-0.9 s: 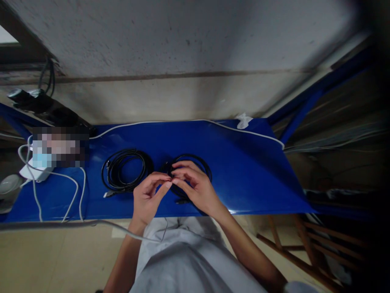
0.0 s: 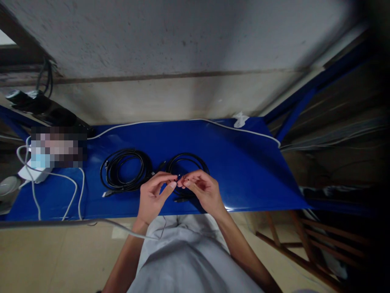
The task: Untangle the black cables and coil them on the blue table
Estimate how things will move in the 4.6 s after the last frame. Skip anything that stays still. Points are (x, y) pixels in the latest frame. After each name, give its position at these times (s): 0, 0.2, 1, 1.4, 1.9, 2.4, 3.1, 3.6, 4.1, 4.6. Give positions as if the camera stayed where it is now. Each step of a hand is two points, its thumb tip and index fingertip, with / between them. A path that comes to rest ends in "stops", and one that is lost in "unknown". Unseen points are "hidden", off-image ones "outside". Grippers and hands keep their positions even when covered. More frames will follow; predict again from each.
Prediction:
small black twist tie: (179, 178) (184, 175) (185, 161) (182, 158) (181, 156) (182, 154) stops
left hand: (175, 185)/(177, 178) (178, 178)/(180, 170) (180, 158)/(184, 154) (179, 160)/(183, 156) (177, 153)/(177, 147) (64, 149)/(61, 140) unknown
right hand: (183, 182)/(184, 181) (189, 179)/(189, 179) (188, 163)/(189, 165) (182, 160)/(181, 160) (182, 159)/(185, 158) (183, 158)/(189, 157) (183, 158)/(191, 156) (182, 158)/(189, 155) (186, 156)/(189, 155) (183, 156)/(184, 155)

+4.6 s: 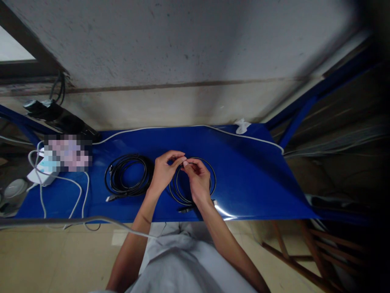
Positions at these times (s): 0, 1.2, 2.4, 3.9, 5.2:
thin coil of black cable: (193, 181) (192, 182) (192, 185) (194, 181) (181, 178)
left hand: (185, 157)/(185, 155) (183, 161)/(183, 155) (184, 160)/(186, 162) (185, 159)/(187, 158) (174, 157)/(176, 153)
right hand: (185, 162)/(187, 161) (188, 160)/(189, 161) (186, 163)/(186, 159) (187, 161)/(187, 161) (180, 204)/(176, 201)

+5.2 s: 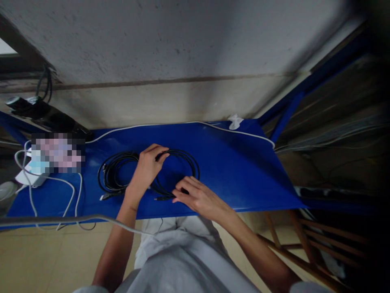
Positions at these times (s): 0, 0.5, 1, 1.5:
thin coil of black cable: (175, 173) (121, 173) (151, 170) (192, 166)
thick bundle of coiled black cables: (122, 173) (122, 173) (148, 173) (192, 169)
left hand: (168, 153)/(169, 149) (114, 158)/(115, 153) (71, 165)/(55, 165) (75, 164)/(55, 165)
right hand: (174, 199)/(170, 196) (112, 200)/(116, 190) (149, 197)/(152, 186) (192, 191)/(189, 178)

